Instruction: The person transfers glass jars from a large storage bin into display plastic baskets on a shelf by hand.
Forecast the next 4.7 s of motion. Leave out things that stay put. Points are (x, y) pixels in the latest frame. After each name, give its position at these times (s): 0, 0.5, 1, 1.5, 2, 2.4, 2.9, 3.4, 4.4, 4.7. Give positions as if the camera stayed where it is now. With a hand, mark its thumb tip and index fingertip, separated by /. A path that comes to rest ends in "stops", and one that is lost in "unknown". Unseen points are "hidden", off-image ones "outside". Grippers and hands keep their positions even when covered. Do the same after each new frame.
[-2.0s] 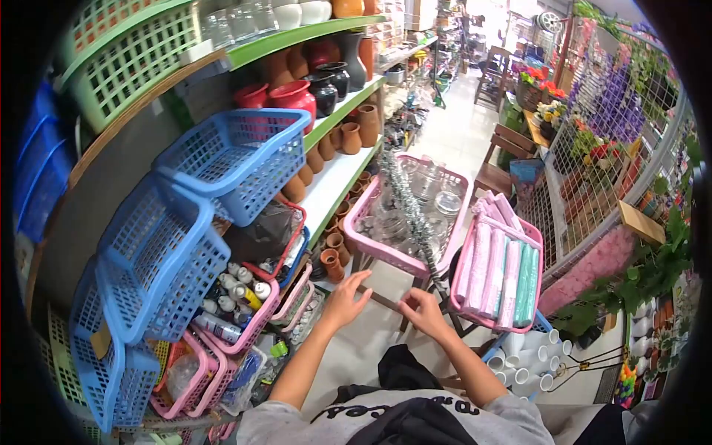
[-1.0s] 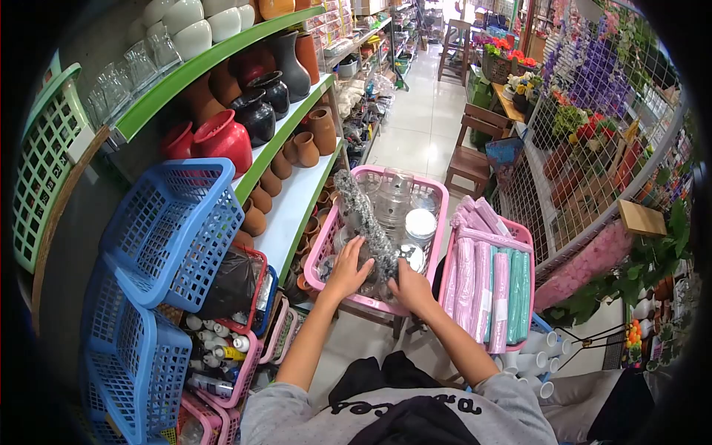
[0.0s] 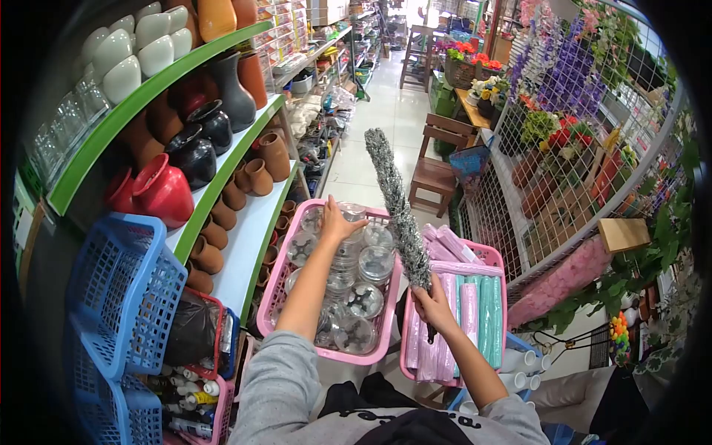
grey fluffy duster: (400, 217) (400, 225) (405, 216) (383, 197) (356, 201) (312, 260) (319, 257) (351, 231) (335, 232) (350, 228)
clear round jar: (349, 217) (345, 217) (349, 231) (355, 273) (348, 274) (322, 237) (328, 231) (321, 235) (321, 251) (325, 244)
left hand: (367, 223)/(327, 195) (360, 223)/(329, 198) (339, 234)/(337, 227) (318, 283)/(353, 278) (332, 304)/(325, 283) (300, 262)/(294, 246) (307, 257)/(295, 243) (301, 259)/(292, 240) (278, 266)/(317, 253) (321, 284)/(325, 251)
right hand: (414, 288)/(417, 271) (416, 299)/(420, 288) (408, 303)/(415, 290) (369, 292)/(386, 264) (364, 299)/(378, 266) (387, 345)/(392, 326) (398, 338)/(402, 329) (417, 329)/(419, 316) (408, 331)/(408, 320) (409, 336)/(410, 327)

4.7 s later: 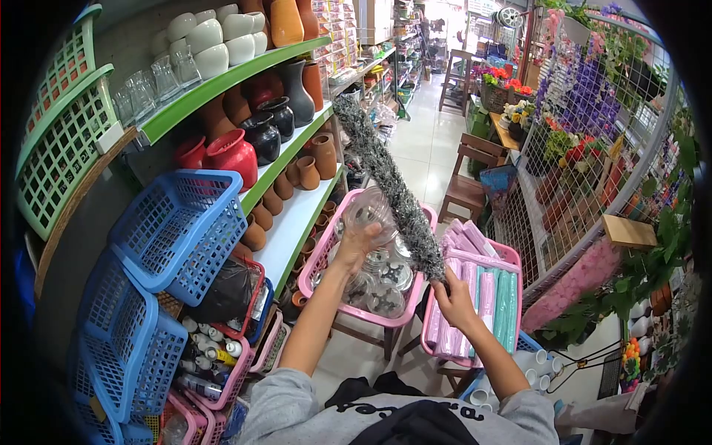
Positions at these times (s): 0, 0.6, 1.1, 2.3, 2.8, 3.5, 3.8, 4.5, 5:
grey fluffy duster: (395, 195) (362, 215) (403, 194) (366, 220) (390, 211) (375, 190) (365, 185) (330, 230) (377, 205)
clear round jar: (370, 216) (371, 215) (369, 222) (364, 223) (359, 223) (364, 225) (359, 224) (357, 222) (356, 230)
left hand: (373, 224)/(375, 209) (348, 212)/(360, 206) (341, 210)/(370, 209) (344, 217)/(355, 211) (333, 215)/(356, 210) (340, 213)/(365, 209) (334, 214)/(362, 211) (333, 212)/(362, 209) (332, 220)/(350, 215)
right hand: (435, 282)/(436, 276) (427, 293)/(425, 276) (434, 278)/(436, 265) (438, 280)/(436, 263) (441, 268)/(439, 254) (425, 272)/(425, 250) (423, 267)/(424, 244) (418, 277)/(414, 258) (435, 267)/(433, 251)

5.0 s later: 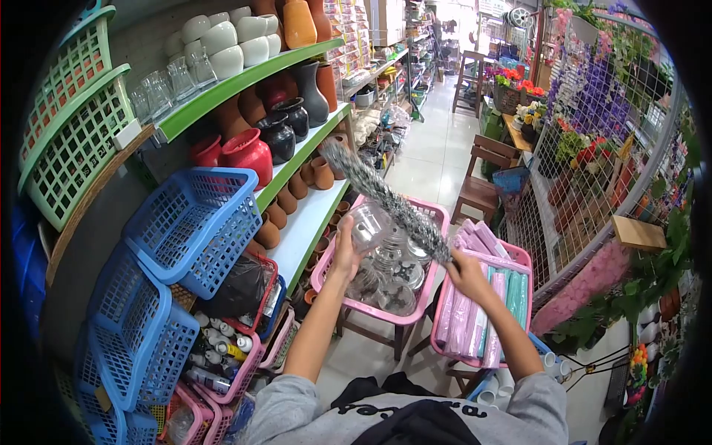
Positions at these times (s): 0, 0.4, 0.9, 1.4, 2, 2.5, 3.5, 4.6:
grey fluffy duster: (389, 204) (375, 201) (386, 207) (384, 210) (379, 214) (409, 208) (372, 225) (367, 227)
clear round jar: (368, 227) (360, 227) (362, 224) (373, 234) (375, 233) (360, 233) (352, 244) (247, 338)
left hand: (345, 217)/(363, 213) (335, 216)/(362, 213) (330, 216)/(363, 211) (349, 226)/(369, 217) (390, 252)/(367, 213) (375, 252)/(345, 215) (367, 256)/(341, 225) (286, 367)/(207, 308)
right hand: (446, 265)/(444, 249) (430, 275)/(430, 266) (429, 274)/(429, 264) (427, 273)/(426, 263) (443, 275)/(441, 260) (428, 264)/(433, 248) (398, 271)/(405, 247) (271, 360)/(248, 287)

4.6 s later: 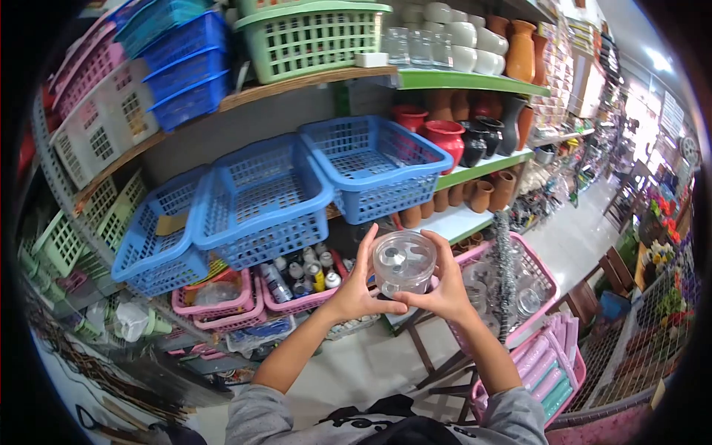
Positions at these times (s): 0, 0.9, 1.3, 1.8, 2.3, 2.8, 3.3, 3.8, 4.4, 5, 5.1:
clear round jar: (404, 264) (177, 258) (148, 232) (156, 221) (165, 218) (164, 219) (166, 217) (166, 217) (166, 217) hidden hidden
brown cardboard piece: (170, 224) (170, 224) (170, 224) (170, 224) (179, 221) (188, 218) (197, 215) (177, 223) (183, 220) stops
left hand: (404, 308)/(373, 225) (171, 298)/(135, 231) (146, 259)/(119, 212) (136, 241)/(125, 213) (143, 261)/(133, 232) (144, 260)/(136, 235) (144, 256)/(135, 233) (137, 247)/(130, 229) (156, 297)/(152, 269) (309, 390)/(314, 380) (308, 389)/(310, 383)
right hand: (399, 295)/(425, 231) (159, 284)/(167, 227) (137, 246)/(141, 209) (147, 235)/(157, 207) (158, 232)/(165, 197) (162, 232)/(163, 205) (167, 245)/(160, 215) (144, 241)/(149, 219) (173, 296)/(172, 290) (370, 444)/(379, 441) outside

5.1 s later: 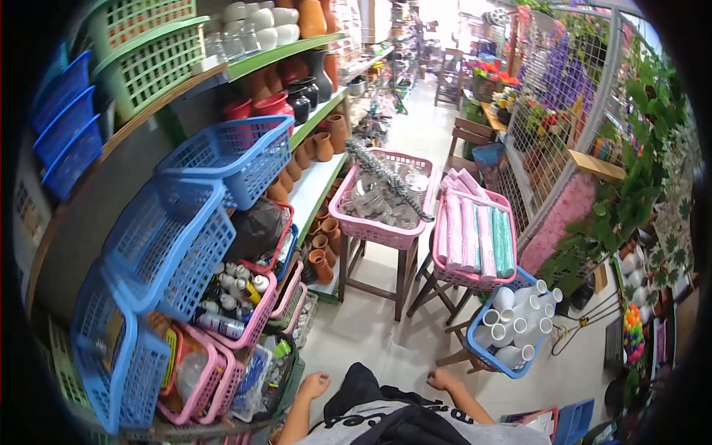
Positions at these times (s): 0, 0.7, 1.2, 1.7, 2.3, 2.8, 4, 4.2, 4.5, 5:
grey fluffy duster: (386, 178) (386, 178) (377, 171) (413, 142) (422, 155) (425, 139) (384, 112) (391, 118) (384, 124) (381, 120)
left hand: (331, 381)/(326, 377) (334, 313)/(331, 310) (378, 167)/(378, 162) (395, 164)/(389, 148) (403, 176)/(391, 158) (386, 147)/(396, 160) (379, 151)/(393, 160) (377, 153)/(381, 155) (372, 148)/(390, 156) (373, 151)/(393, 164)
right hand: (426, 382)/(427, 378) (418, 303)/(419, 304) (401, 199)/(408, 188) (429, 176)/(430, 176) (433, 191)/(434, 189) (414, 171)/(421, 174) (386, 162)/(402, 149) (382, 153)/(399, 151) (391, 164)/(407, 152) (386, 160)/(401, 159)

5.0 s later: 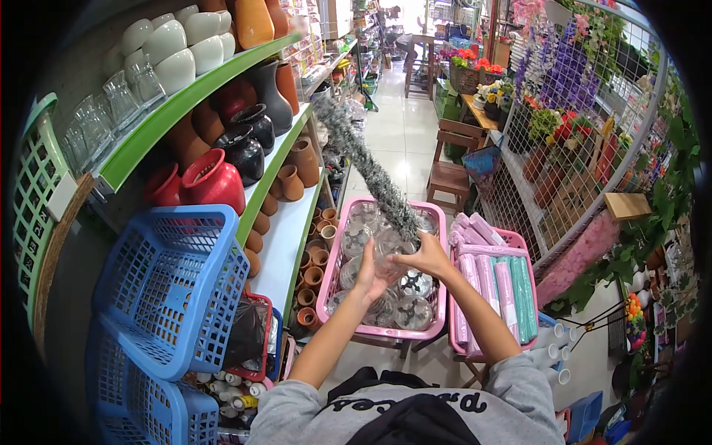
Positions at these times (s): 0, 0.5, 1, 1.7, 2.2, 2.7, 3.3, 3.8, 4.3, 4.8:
grey fluffy duster: (370, 172) (375, 168) (387, 182) (409, 178) (391, 192) (379, 212) (417, 206) (399, 196) (354, 223) (378, 192)
clear round jar: (388, 251) (392, 247) (384, 247) (396, 244) (374, 227) (375, 225) (383, 230) (379, 225) (380, 234) (385, 236)
left hand: (368, 237)/(398, 248) (369, 234)/(395, 239) (379, 242)/(371, 230) (374, 237)/(391, 240) (370, 225)/(371, 223) (376, 226)/(372, 220) (388, 248)/(369, 217) (382, 235)/(365, 208) (366, 223)/(389, 223) (365, 226)/(389, 235)
right hand: (392, 258)/(409, 239) (401, 258)/(410, 229) (401, 229)/(405, 256) (397, 243)/(404, 244) (431, 265)/(434, 265) (436, 276)/(438, 273) (457, 259)/(459, 257) (449, 267)/(448, 267) (426, 278)/(430, 273) (438, 262)/(443, 256)

